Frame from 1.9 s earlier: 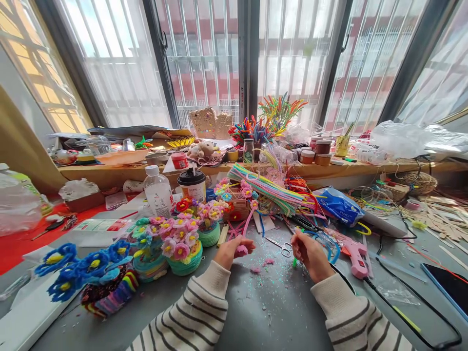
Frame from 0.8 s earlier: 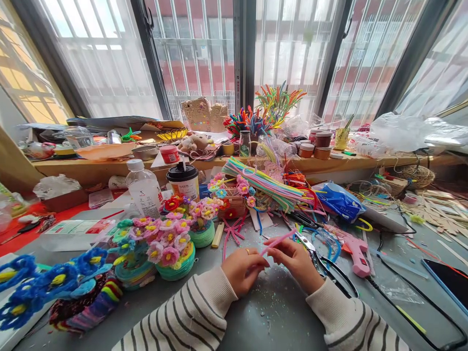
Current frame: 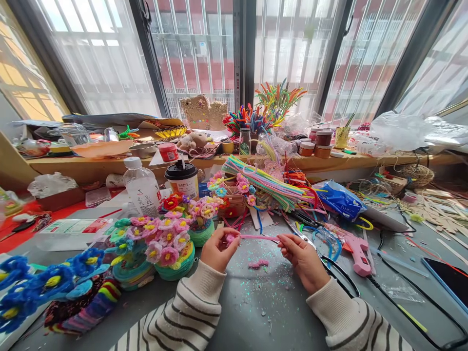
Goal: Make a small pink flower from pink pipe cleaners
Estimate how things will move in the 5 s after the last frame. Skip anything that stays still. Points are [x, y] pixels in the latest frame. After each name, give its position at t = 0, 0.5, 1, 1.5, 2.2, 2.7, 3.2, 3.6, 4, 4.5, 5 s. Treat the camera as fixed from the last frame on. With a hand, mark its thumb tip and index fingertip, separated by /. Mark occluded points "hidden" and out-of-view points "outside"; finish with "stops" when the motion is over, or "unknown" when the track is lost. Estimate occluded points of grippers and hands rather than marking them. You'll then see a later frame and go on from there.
pink pipe cleaner with flower end: [249, 237] [243, 239] [248, 238] [246, 243] [246, 248] [249, 245] stops
yellow pipe cleaner: hidden [308, 254] [308, 254] [306, 253] [309, 234] [313, 205] [267, 232] [267, 252] [275, 243] [275, 233] [267, 240]
left hand: [240, 239]/[239, 237] [237, 239]/[238, 235] [239, 239]/[235, 241] [236, 242]/[231, 233] [234, 252]/[236, 249] [234, 250]/[235, 247] [244, 248]/[248, 229] [257, 262]/[259, 251] [252, 256]/[255, 254] [246, 249]/[246, 254] [247, 252]/[249, 239]
right hand: [282, 237]/[279, 238] [306, 242]/[308, 247] [310, 261]/[312, 260] [314, 261]/[313, 263] [319, 229]/[319, 235] [326, 222]/[326, 228] [293, 237]/[292, 242] [279, 250]/[276, 257] [298, 236]/[295, 240] [307, 232]/[304, 235] [298, 237]/[296, 242]

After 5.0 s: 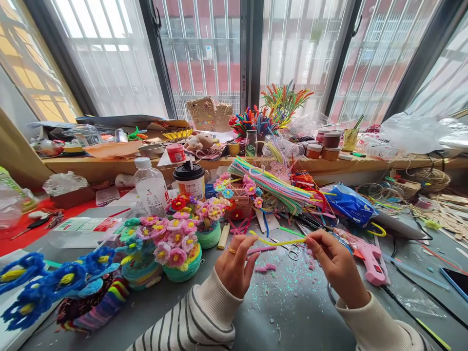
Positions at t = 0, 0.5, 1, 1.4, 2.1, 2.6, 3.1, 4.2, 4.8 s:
yellow pipe cleaner: [276, 243] [289, 254] [291, 251] [279, 254] [260, 226] [257, 227] [259, 229] [258, 228] [280, 248]
green pipe cleaner: [292, 232] [292, 232] [292, 232] [292, 232] [292, 232] [292, 232] [284, 219] stops
left hand: [256, 255]/[257, 241] [267, 268]/[271, 267] [271, 272]/[267, 256] [266, 264]/[267, 269] [248, 247]/[251, 246] [247, 245]/[250, 245] [248, 246]/[250, 247] [251, 244]/[249, 253] [271, 264]/[274, 268]
right hand: [309, 241]/[306, 246] [284, 256]/[278, 257] [292, 248]/[286, 252] [296, 242]/[291, 246] [297, 245]/[297, 242] [307, 239]/[297, 230] [297, 232]/[289, 222] [284, 250]/[283, 235] [295, 234]/[288, 235]

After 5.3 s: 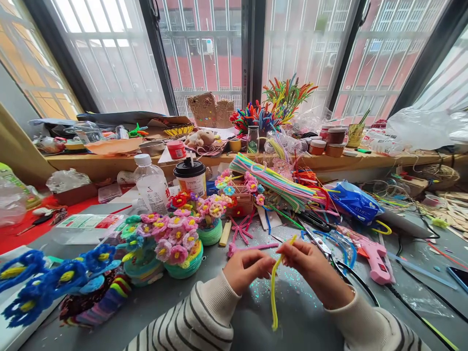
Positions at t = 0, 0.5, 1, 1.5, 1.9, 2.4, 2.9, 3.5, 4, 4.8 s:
yellow pipe cleaner: [273, 278] [254, 283] [254, 292] [263, 297] [263, 297] [254, 306] [272, 305] [250, 301] [245, 303] [266, 300]
left hand: [274, 261]/[279, 269] [273, 263]/[268, 274] [274, 268]/[260, 278] [278, 267]/[274, 274] [278, 266]/[269, 272] [280, 280]/[272, 284] [280, 275]/[268, 278] [277, 272]/[273, 278] [280, 279]/[273, 283] [281, 270]/[271, 278]
right hand: [284, 245]/[279, 254] [288, 241]/[287, 254] [286, 251]/[278, 246] [282, 257]/[275, 254] [279, 259]/[276, 261] [283, 270]/[281, 280] [280, 262]/[279, 272] [280, 255]/[282, 267] [277, 266]/[282, 282] [277, 253]/[279, 269]

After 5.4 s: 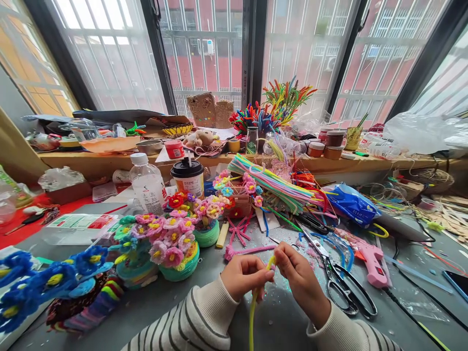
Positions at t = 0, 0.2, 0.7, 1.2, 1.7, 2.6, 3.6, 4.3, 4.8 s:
yellow pipe cleaner: [254, 297] [251, 300] [251, 284] [246, 281] [256, 264] [236, 274] [234, 265] [233, 263] [231, 263]
small silver scissors: [275, 241] [275, 241] [275, 241] [275, 241] [290, 252] [279, 275] [276, 268] [274, 273] [272, 272]
left hand: [277, 275]/[269, 283] [276, 276]/[270, 285] [273, 266]/[269, 278] [259, 258]/[261, 269] [266, 260]/[261, 265] [255, 255]/[257, 265] [256, 249]/[260, 262] [263, 254]/[258, 267] [259, 251]/[257, 264]
right hand: [277, 250]/[278, 267] [281, 249]/[283, 269] [292, 240]/[291, 256] [298, 251]/[298, 251] [302, 257]/[300, 257] [284, 299]/[286, 294] [271, 291]/[293, 288] [268, 291]/[290, 295] [266, 282]/[285, 295]

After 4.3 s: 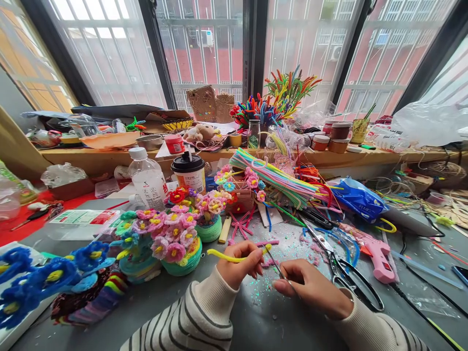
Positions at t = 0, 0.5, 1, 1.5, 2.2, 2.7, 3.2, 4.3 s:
yellow pipe cleaner: [235, 258] [233, 258] [232, 258] [231, 256] [233, 257] [232, 256] [219, 251] [249, 257]
small silver scissors: [279, 269] [276, 268] [274, 270] [272, 267] [272, 272] [270, 271] [296, 246] [293, 255]
left hand: [266, 249]/[261, 263] [263, 246]/[260, 260] [263, 248]/[260, 261] [259, 243]/[257, 258] [261, 246]/[258, 260] [259, 244]/[257, 257] [249, 236]/[251, 244] [271, 268]/[270, 261]
right hand: [272, 287]/[294, 290] [270, 278]/[289, 291] [266, 280]/[284, 293] [265, 275]/[279, 294] [268, 266]/[276, 300] [261, 274]/[281, 297] [290, 253]/[300, 264] [281, 262]/[273, 262]

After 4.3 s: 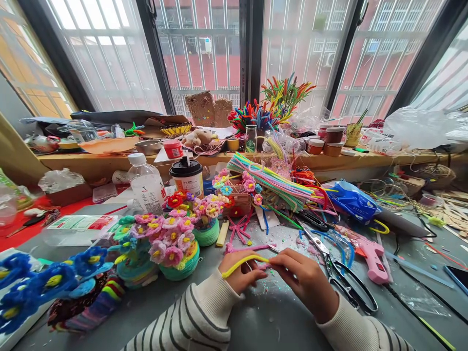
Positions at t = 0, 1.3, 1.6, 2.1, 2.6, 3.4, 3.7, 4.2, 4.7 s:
yellow pipe cleaner: [244, 259] [278, 232] stops
small clear plastic bag: [420, 303] [420, 303] [398, 284] [371, 260] [351, 242] [286, 240] [281, 243] [321, 218] [367, 185]
left hand: [267, 271]/[266, 264] [247, 239]/[254, 238] [248, 239]/[254, 237] [246, 240]/[253, 236] [247, 241]/[254, 237] [272, 242]/[273, 246] [272, 246]/[270, 249] [255, 240]/[256, 239] [253, 240]/[255, 241]
right hand: [277, 265]/[269, 265] [354, 258]/[349, 250] [386, 276]/[376, 266] [378, 270]/[376, 278] [350, 245]/[356, 241] [306, 255]/[293, 250] [293, 256]/[288, 239] [334, 221]/[336, 222] [373, 181]/[379, 184]

